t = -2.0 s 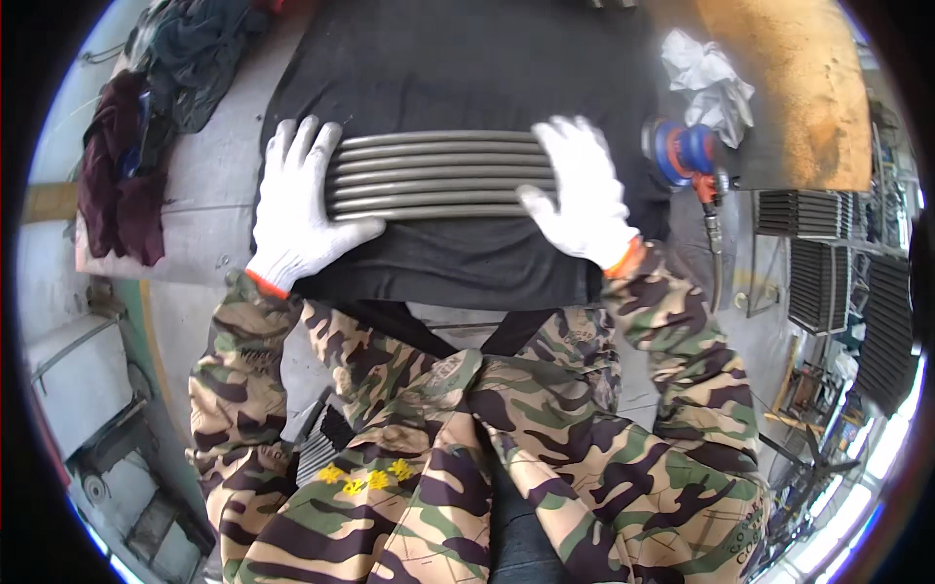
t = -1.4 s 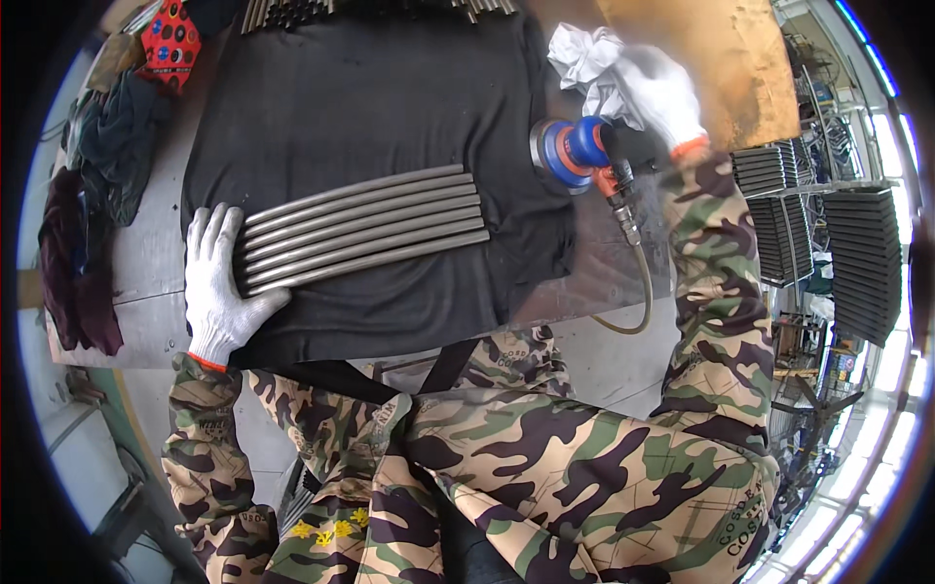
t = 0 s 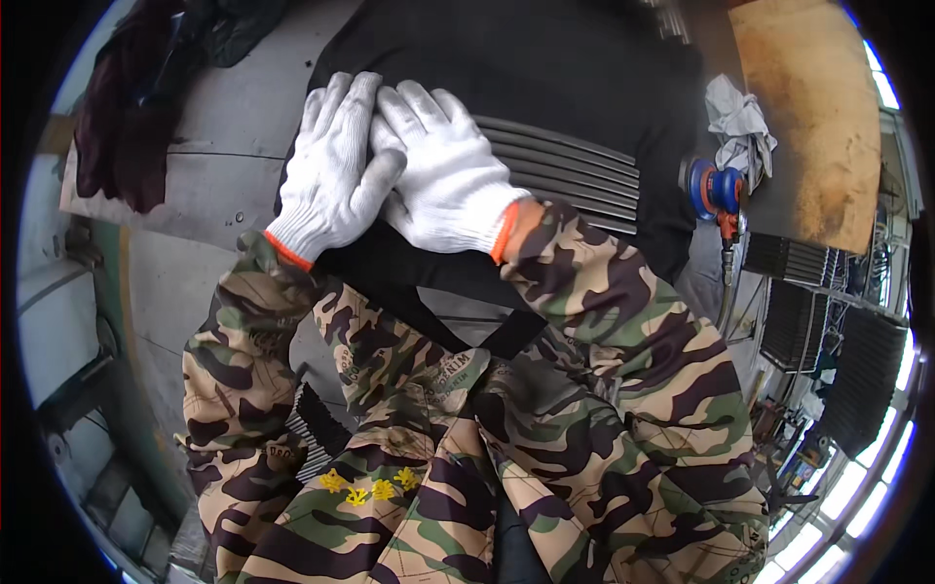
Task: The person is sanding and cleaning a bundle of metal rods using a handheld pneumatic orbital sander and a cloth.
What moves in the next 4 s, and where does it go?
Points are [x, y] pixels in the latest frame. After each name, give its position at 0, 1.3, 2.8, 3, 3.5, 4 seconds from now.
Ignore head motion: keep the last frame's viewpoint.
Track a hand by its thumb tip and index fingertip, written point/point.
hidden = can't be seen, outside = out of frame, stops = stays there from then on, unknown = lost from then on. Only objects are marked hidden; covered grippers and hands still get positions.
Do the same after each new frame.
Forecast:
bundle of metal rods: [504, 168] [512, 162] [508, 146] [499, 133] [478, 139] [489, 147]
dark gray-green scouring pad: hidden hidden [622, 251] [627, 251] [594, 213] [551, 169]
left hand: [397, 152]/[373, 76] [378, 119]/[370, 64] [405, 166]/[402, 79] [416, 132]/[412, 65] [365, 127]/[362, 68] [382, 134]/[377, 72]
right hand: [390, 190]/[380, 107] [449, 205]/[449, 127] [611, 257]/[636, 219] [616, 257]/[638, 219] [484, 189]/[494, 127] [533, 188]/[536, 125]

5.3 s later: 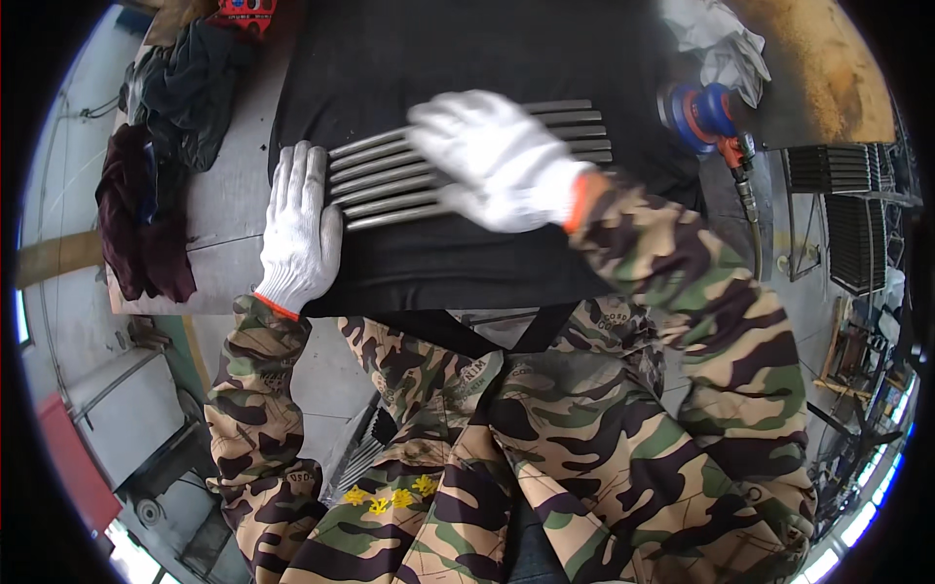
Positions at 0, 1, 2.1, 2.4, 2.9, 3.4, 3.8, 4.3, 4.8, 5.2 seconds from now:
bundle of metal rods: [453, 161] [455, 176] [484, 174] [457, 176] [449, 161] [451, 181] [464, 171] [429, 169] [463, 165] [451, 162]
crumpled white cloth: [719, 44] [719, 44] [719, 44] [719, 44] [719, 44] [719, 44] [724, 31] [465, 155] [408, 144] [583, 123]
dark gray-green scouring pad: hidden hidden hidden [589, 203] [714, 139] [748, 68] hidden hidden hidden hidden
left hand: [324, 212]/[310, 154] [330, 221]/[316, 160] [347, 220]/[321, 157] [359, 227]/[320, 152] [355, 226]/[311, 153] [356, 249]/[311, 169] [382, 233]/[329, 148] [391, 214]/[332, 142] [344, 210]/[311, 150] [353, 182]/[324, 138]
right hand: [440, 191]/[419, 136] [419, 218]/[396, 157] [393, 256]/[370, 191] [580, 214]/[576, 159] [703, 151]/[708, 115] [728, 68]/[734, 49] [741, 32]/[736, 23] [515, 166]/[487, 118] [395, 209]/[386, 168] [583, 103]/[564, 90]

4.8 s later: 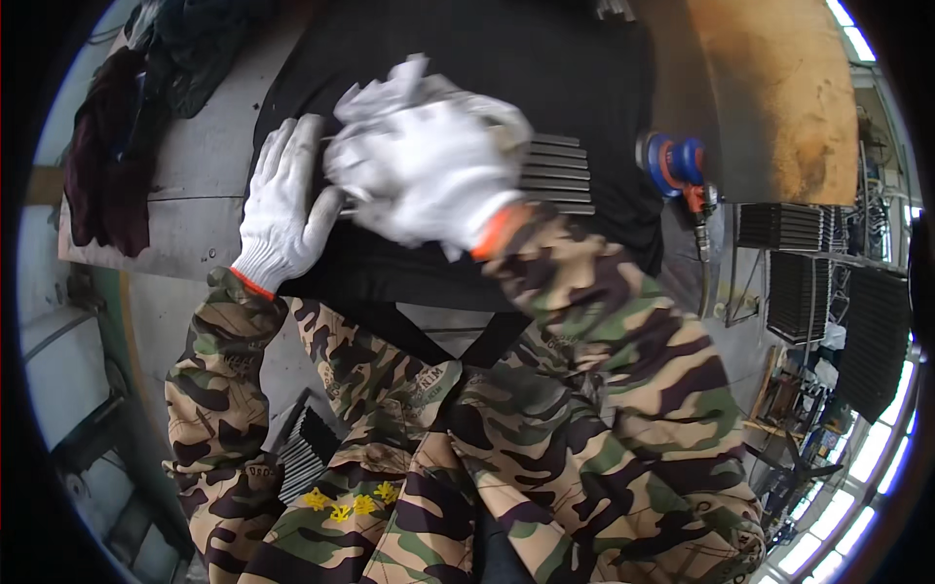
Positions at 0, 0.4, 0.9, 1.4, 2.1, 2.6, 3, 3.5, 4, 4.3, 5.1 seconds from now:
bundle of metal rods: [453, 171] [444, 164] [538, 170] [443, 174] [398, 172] [431, 167] [447, 161] [449, 160] [456, 182] [463, 185] [458, 170]
crumpled white cloth: [409, 139] [593, 158] [404, 147] [571, 136] [463, 161] [493, 147] [582, 147] [422, 148] [598, 166] [627, 153] [320, 143]
left hand: [326, 191]/[308, 122] [340, 164]/[323, 113] [357, 161]/[328, 102] [348, 166]/[335, 110] [356, 154]/[331, 99] [345, 166]/[319, 108] [336, 151]/[314, 101] [317, 147]/[314, 103] [330, 164]/[325, 109] [335, 171]/[321, 113] [183, 174]/[208, 141]
right hand: [380, 200]/[379, 157] [584, 139]/[570, 124] [386, 184]/[376, 141] [591, 129]/[592, 102] [466, 193]/[463, 140] [502, 176]/[497, 129] [583, 139]/[594, 106] [400, 191]/[399, 154] [605, 171]/[614, 138] [654, 146]/[652, 131] [262, 225]/[257, 205]

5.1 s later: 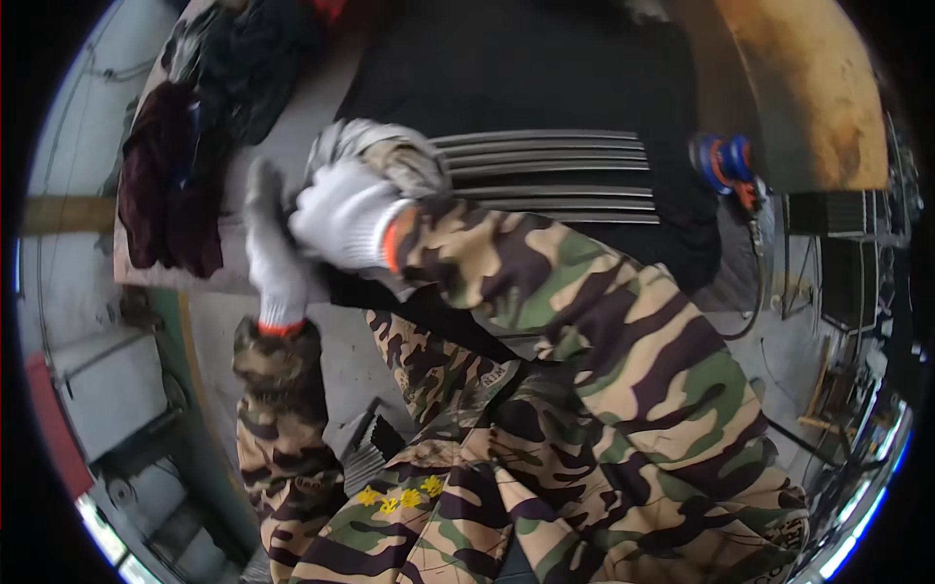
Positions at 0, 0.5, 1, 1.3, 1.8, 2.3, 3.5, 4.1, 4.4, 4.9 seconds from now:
bundle of metal rods: [519, 174] [519, 174] [512, 183] [526, 186] [527, 194] [506, 185] [498, 193] [513, 214] [533, 144] [437, 214]
crumpled white cloth: [383, 158] [688, 67] [581, 168] [615, 130] [669, 101] stops
left hand: [250, 190]/[271, 160] [348, 195]/[323, 146] [419, 188]/[399, 130] [425, 210]/[404, 145] [421, 232]/[402, 160] [413, 228]/[404, 142] [423, 227]/[403, 186] [439, 232]/[436, 211] [434, 206]/[424, 181] [436, 235]/[421, 219]
right hand: [331, 236]/[325, 217] [735, 30]/[732, 7] [604, 168]/[576, 121] [634, 126]/[629, 93] [629, 157]/[636, 88] [599, 220]/[589, 140] [594, 212]/[593, 177] [604, 233]/[597, 202] [612, 146]/[628, 52] [397, 190]/[455, 186]

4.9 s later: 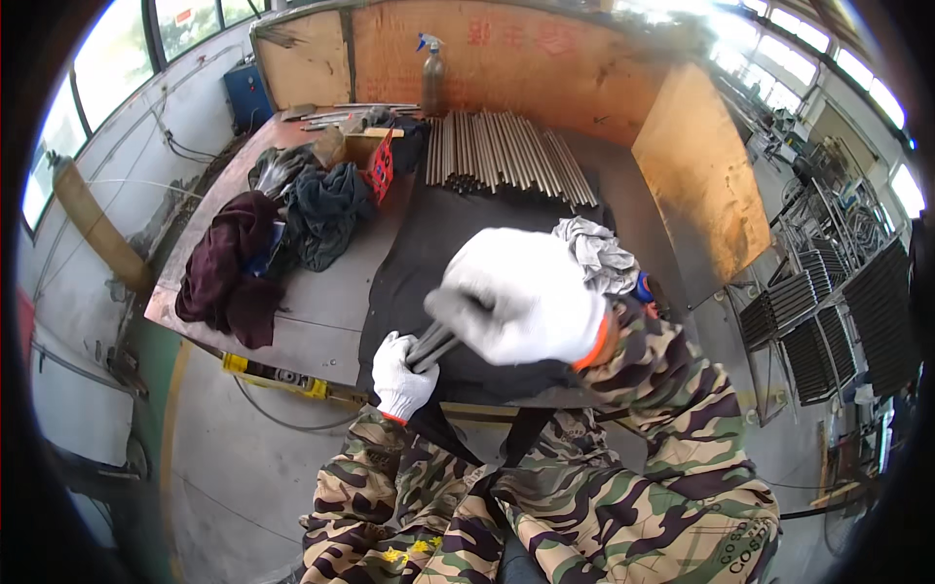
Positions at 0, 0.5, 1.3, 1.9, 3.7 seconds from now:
bundle of metal rods: [435, 340] [494, 499] outside outside outside
left hand: [429, 362]/[419, 349] [432, 517]/[423, 498] outside outside outside
right hand: [441, 302]/[462, 303] [597, 473]/[574, 462] [407, 412]/[393, 406] [451, 309]/[456, 306] [493, 310]/[499, 307]

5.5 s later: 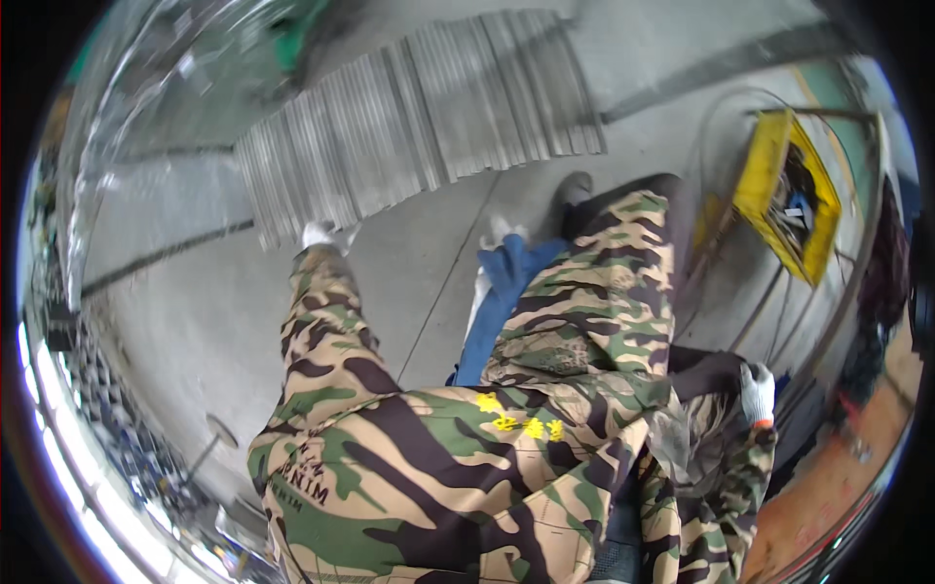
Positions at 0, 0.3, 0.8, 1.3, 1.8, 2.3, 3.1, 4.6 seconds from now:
left hand: [321, 245]/[296, 243] [318, 252]/[300, 250] [496, 150]/[500, 136] [791, 259]/[807, 253] [792, 260]/[815, 256] unknown
right hand: [731, 350]/[732, 355] [713, 337]/[713, 336] [769, 366]/[770, 354] [793, 445]/[790, 436] [789, 420]/[784, 424] [788, 408]/[781, 414] [787, 410]/[780, 419] [779, 440]/[777, 440]

